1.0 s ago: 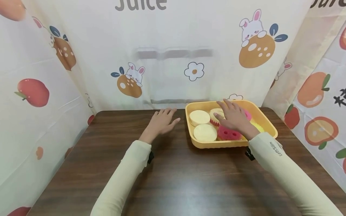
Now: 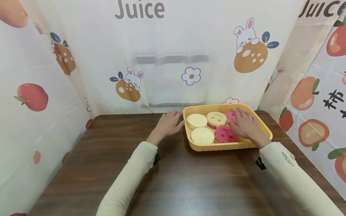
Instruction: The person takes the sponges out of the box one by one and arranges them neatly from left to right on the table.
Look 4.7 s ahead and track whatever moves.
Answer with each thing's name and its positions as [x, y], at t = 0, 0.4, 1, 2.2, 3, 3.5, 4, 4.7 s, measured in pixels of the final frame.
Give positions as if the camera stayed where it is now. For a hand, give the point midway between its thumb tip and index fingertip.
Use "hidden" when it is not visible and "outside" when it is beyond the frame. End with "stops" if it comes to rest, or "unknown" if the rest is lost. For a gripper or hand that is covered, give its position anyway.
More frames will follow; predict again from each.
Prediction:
left hand: [184, 117] [187, 116] [191, 116] [200, 118] [201, 120] [204, 121] [204, 120] [206, 119]
right hand: [229, 115] [234, 117] [243, 119] [257, 120] [263, 123] stops

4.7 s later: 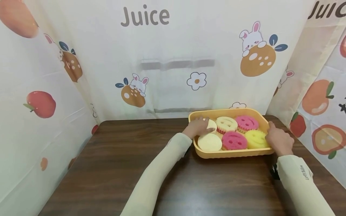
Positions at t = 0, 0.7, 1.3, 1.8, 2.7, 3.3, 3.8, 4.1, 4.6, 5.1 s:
round cream sponge: [211, 125] [211, 125] [211, 126] [211, 125] [210, 125] [207, 118] [197, 115] [193, 114] [184, 114] [171, 115]
left hand: [212, 124] [212, 125] [213, 124] [212, 121] [211, 116] [206, 109] [195, 106] [190, 105] [179, 105] [165, 107]

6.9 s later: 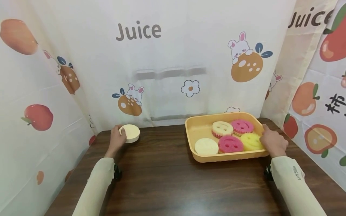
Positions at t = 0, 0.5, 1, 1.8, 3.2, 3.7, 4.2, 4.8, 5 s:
left hand: [121, 128] [121, 130] [120, 132] [119, 135] [125, 131] [135, 128] [141, 128] [147, 129] [149, 130]

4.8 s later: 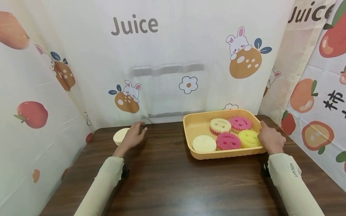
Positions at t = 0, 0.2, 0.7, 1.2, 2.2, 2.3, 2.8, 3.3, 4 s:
left hand: [144, 126] [147, 127] [152, 128] [159, 128] [172, 127] [173, 127] [178, 125] [184, 126] [194, 126]

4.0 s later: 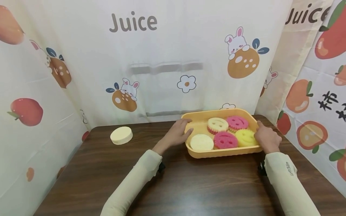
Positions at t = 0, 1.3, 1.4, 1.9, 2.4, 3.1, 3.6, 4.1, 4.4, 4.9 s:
left hand: [192, 125] [203, 132] [204, 133] [206, 134] [206, 136] [206, 139] [204, 140] [205, 137] stops

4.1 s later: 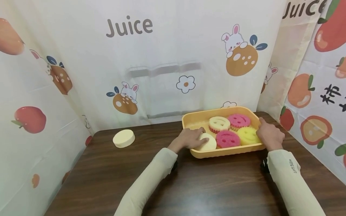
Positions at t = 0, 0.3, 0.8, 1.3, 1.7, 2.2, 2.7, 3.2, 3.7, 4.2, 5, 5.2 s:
round cream sponge: [207, 142] [207, 142] [206, 142] [206, 141] [206, 141] [204, 139] [201, 132] [199, 130] [195, 127] [190, 125] [179, 123] [178, 123]
left hand: [207, 137] [206, 136] [207, 136] [207, 135] [206, 134] [205, 131] [201, 124] [199, 121] [193, 117] [188, 116] [177, 114] [175, 115]

